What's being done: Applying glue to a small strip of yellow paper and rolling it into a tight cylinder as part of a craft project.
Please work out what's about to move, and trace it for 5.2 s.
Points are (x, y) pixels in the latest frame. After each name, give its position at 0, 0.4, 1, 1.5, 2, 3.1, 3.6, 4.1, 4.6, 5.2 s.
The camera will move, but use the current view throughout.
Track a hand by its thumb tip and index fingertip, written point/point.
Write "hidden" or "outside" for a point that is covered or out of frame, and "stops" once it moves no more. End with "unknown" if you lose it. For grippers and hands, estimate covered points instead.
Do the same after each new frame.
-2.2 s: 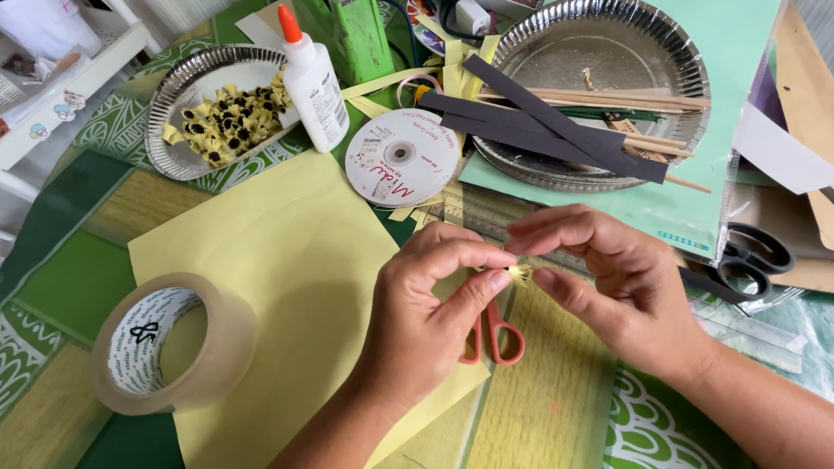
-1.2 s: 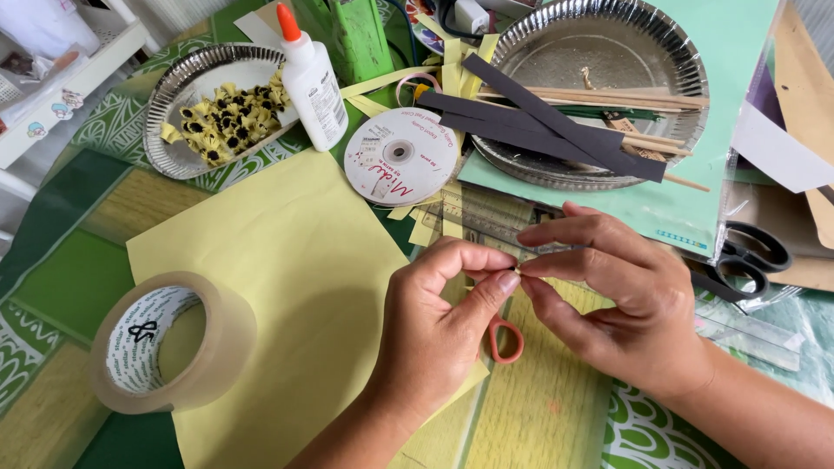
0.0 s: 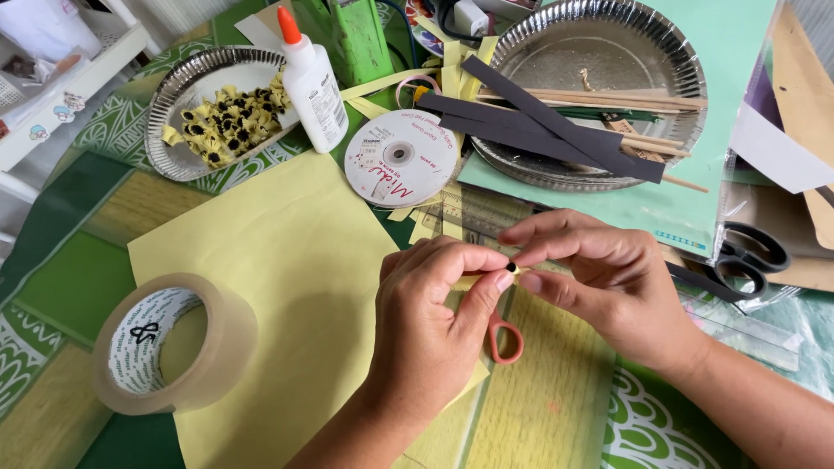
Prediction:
fringed yellow paper strip with black core: (512, 270) (514, 269) (512, 271) (515, 271) (515, 270) (514, 282) (515, 275) (518, 280) (522, 288) (519, 263)
left hand: (505, 271)/(498, 273) (499, 267)/(503, 268) (506, 270)/(491, 272) (505, 268)/(494, 273) (509, 267)/(488, 270) (505, 270)/(533, 259) (510, 275)/(507, 272) (525, 285)/(510, 273) (514, 283)/(512, 281) (506, 270)/(508, 258)
right hand: (530, 283)/(517, 265) (526, 275)/(515, 263) (526, 274)/(505, 263) (530, 271)/(510, 266) (527, 268)/(496, 266) (526, 278)/(489, 266) (527, 283)/(490, 262) (534, 309)/(515, 276) (527, 300)/(508, 289) (525, 275)/(514, 262)

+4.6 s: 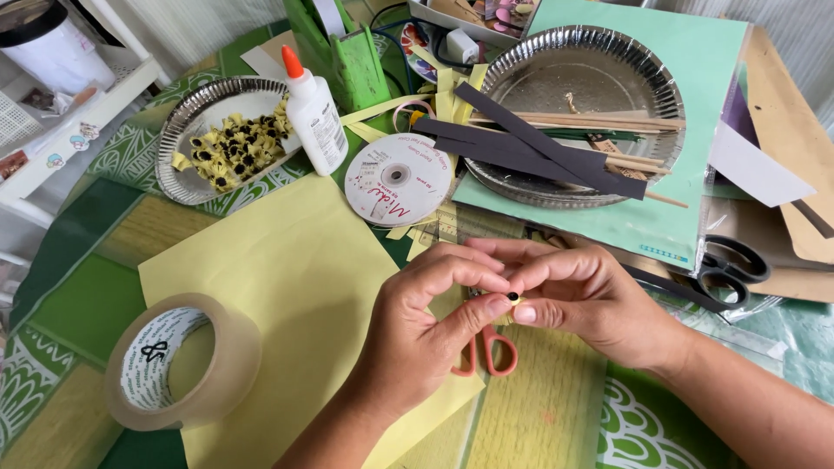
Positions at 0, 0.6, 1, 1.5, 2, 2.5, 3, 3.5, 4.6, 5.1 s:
fringed yellow paper strip with black core: (512, 302) (510, 278) (511, 278) (512, 289) (510, 301) (514, 309) (518, 312) (524, 326) (507, 296) (511, 302)
left hand: (504, 297)/(503, 295) (497, 285)/(499, 274) (490, 283)/(504, 272) (480, 286)/(494, 282) (483, 302)/(496, 283) (503, 303)/(498, 309) (503, 301)/(494, 312) (510, 314)/(522, 311) (494, 287)/(493, 295) (496, 291)/(491, 297)
right hand: (518, 313)/(499, 303) (516, 289)/(506, 277) (519, 297)/(504, 260) (505, 312)/(499, 280) (517, 317)/(511, 286) (511, 319)/(512, 295) (517, 330)/(514, 300) (518, 355)/(524, 310) (516, 302)/(510, 280) (510, 321)/(507, 287)

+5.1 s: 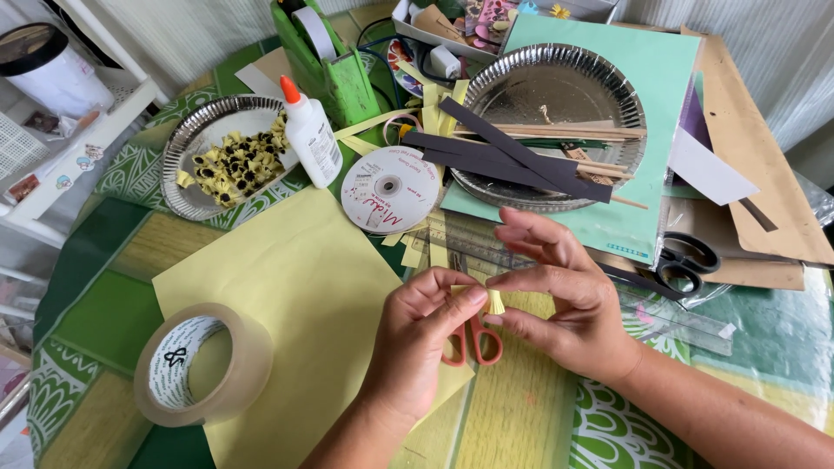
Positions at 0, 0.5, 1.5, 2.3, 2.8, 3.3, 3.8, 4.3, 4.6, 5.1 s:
left hand: (480, 292)/(477, 297) (485, 298)/(494, 291) (484, 291)/(489, 294) (489, 295)/(497, 284) (487, 294)/(491, 293) (494, 299)/(506, 295) (497, 298)/(498, 296) (490, 298)/(495, 291) (487, 296)/(497, 288) (475, 288)/(479, 292)
right hand: (493, 318)/(489, 288) (496, 327)/(493, 295) (497, 321)/(488, 284) (499, 330)/(491, 277) (501, 314)/(491, 283) (503, 333)/(497, 290) (497, 317)/(495, 287) (505, 327)/(500, 289) (498, 324)/(493, 286) (498, 307)/(490, 291)

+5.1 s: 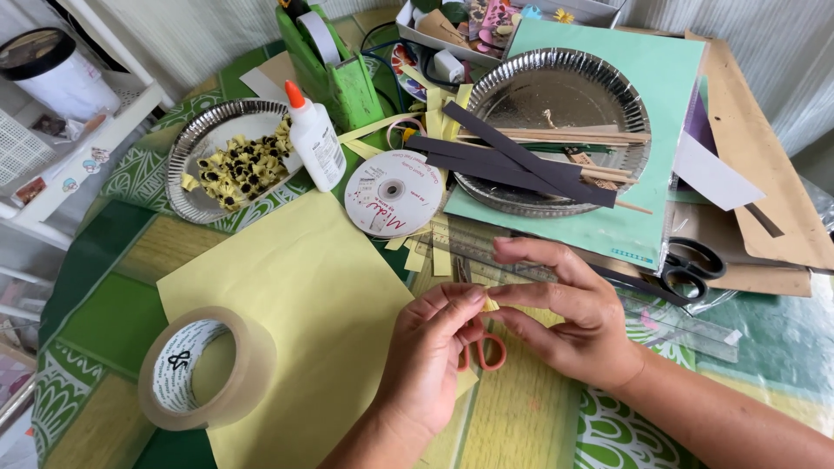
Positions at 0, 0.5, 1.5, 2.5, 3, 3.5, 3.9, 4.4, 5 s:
fringed yellow paper strip with black core: (489, 302) (482, 291) (491, 279) (488, 283) (499, 282) (531, 290) (628, 299) (625, 277) (564, 255)
left hand: (477, 294)/(482, 297) (473, 292)/(478, 292) (479, 293)/(471, 285) (494, 300)/(464, 265) (507, 305)/(499, 290) (525, 298)/(524, 281) (617, 313)/(623, 276) (688, 373)/(584, 248) (559, 239)/(506, 195)
right hand: (500, 313)/(493, 297) (512, 291)/(492, 294) (508, 286)/(498, 271) (506, 304)/(508, 268) (512, 299)/(513, 293) (560, 251)/(541, 259) (747, 221)/(599, 146) (745, 222)/(598, 155) (720, 259)/(579, 172)

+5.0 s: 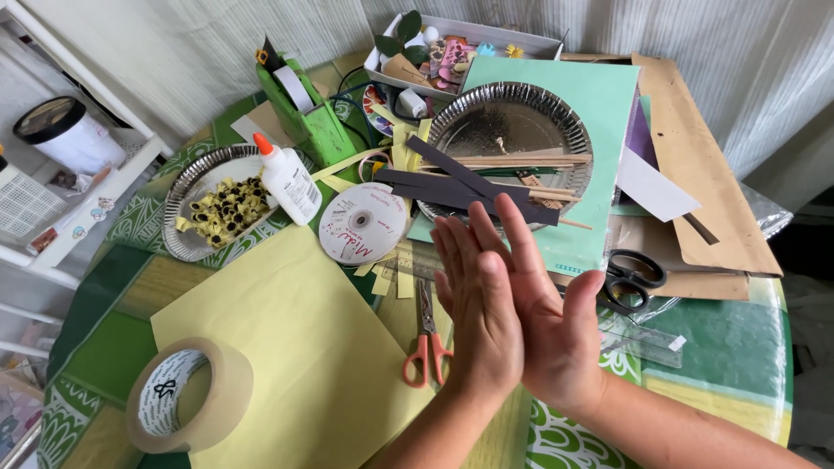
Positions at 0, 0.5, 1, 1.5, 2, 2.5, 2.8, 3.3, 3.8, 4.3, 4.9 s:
fringed yellow paper strip with black core: (491, 275) (459, 262) (486, 254) (499, 246) (525, 257) (555, 269) (510, 273) (445, 278) (457, 292) (498, 243) hidden
left hand: (485, 260)/(454, 220) (433, 241)/(389, 201) (469, 235)/(477, 222) (491, 249)/(497, 237) (577, 310)/(592, 280) (606, 348)/(523, 240) (519, 291)/(455, 218) (409, 246)/(361, 201) (411, 250)/(375, 194) (493, 249)/(496, 238) (624, 334)/(590, 257)
right hand: (596, 274)/(498, 200) (506, 270)/(509, 203) (494, 269)/(540, 177) (500, 262)/(579, 164) (681, 202)/(569, 143) (661, 232)/(541, 165) (618, 283)/(512, 199) (490, 305)/(504, 212) (466, 308)/(523, 196) (504, 262)/(594, 154) (695, 211)/(565, 154)

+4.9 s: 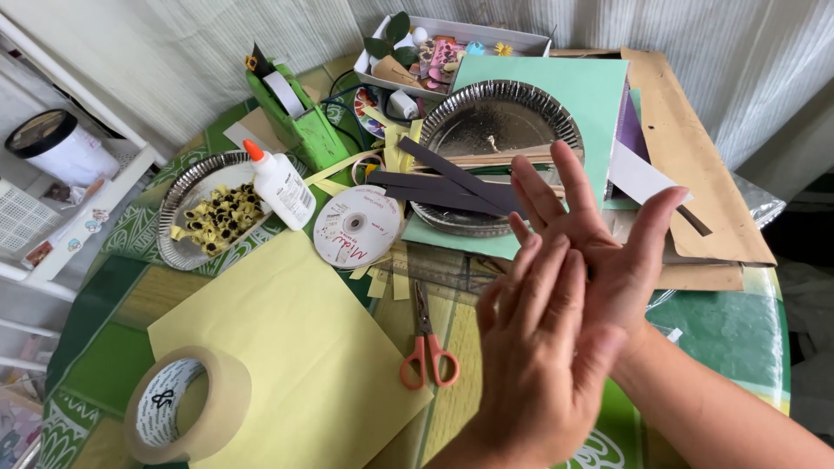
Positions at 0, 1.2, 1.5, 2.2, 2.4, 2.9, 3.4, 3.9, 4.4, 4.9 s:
fringed yellow paper strip with black core: hidden (412, 286) (429, 304) (486, 230) (481, 237) (487, 246) (480, 258) (472, 272) (439, 287) (463, 273)
left hand: (613, 327)/(578, 252) (341, 250)/(325, 203) (351, 253)/(330, 209) (480, 246)/(479, 227) (475, 246)/(476, 229) (483, 248)/(482, 238) (608, 352)/(552, 247) (479, 285)/(420, 213) (393, 248)/(345, 203) (403, 226)/(398, 180)
right hand: (680, 202)/(551, 149) (480, 345)/(446, 238) (445, 325)/(462, 235) (493, 245)/(546, 158) (484, 252)/(543, 161) (536, 206)/(545, 155) (669, 212)/(556, 135) (602, 304)/(509, 190) (464, 305)/(499, 205) (474, 283)/(501, 187)

